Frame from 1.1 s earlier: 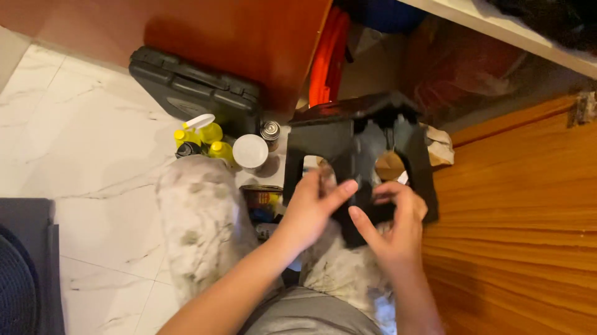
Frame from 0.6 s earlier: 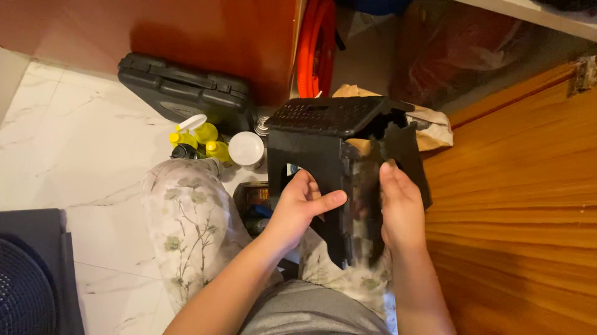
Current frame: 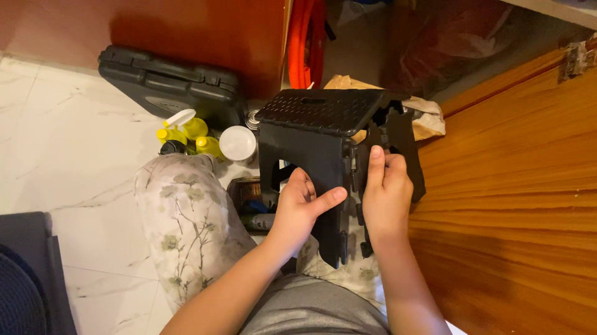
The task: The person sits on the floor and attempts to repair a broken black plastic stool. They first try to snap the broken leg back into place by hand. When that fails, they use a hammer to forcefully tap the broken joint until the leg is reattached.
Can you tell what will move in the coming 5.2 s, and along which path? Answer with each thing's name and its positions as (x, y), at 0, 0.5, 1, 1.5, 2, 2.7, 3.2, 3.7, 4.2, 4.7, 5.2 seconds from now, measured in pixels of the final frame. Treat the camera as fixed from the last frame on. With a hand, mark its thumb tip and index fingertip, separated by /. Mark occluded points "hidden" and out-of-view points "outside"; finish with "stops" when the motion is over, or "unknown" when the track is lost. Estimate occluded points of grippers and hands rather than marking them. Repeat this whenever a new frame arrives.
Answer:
black plastic folding stool: (338, 163) (339, 162) (336, 159) (337, 178) (332, 184) (339, 183) (336, 187) (336, 187) (334, 173) (342, 153) (348, 160)
left hand: (343, 190)/(321, 185) (344, 191)/(316, 190) (338, 186)/(310, 186) (314, 197)/(295, 150) (313, 198)/(316, 141) (306, 191)/(290, 157) (312, 232)/(304, 223) (316, 234)/(299, 209) (316, 212)/(310, 203) (331, 177)/(318, 173) (346, 189)/(325, 180)
right hand: (377, 151)/(378, 165) (370, 155)/(381, 167) (345, 171)/(366, 173) (321, 202)/(354, 207) (318, 201)/(342, 203) (321, 193)/(340, 199) (316, 237)/(351, 218) (324, 239)/(346, 218) (306, 223)/(350, 202) (324, 183)/(364, 174) (327, 207)/(375, 181)

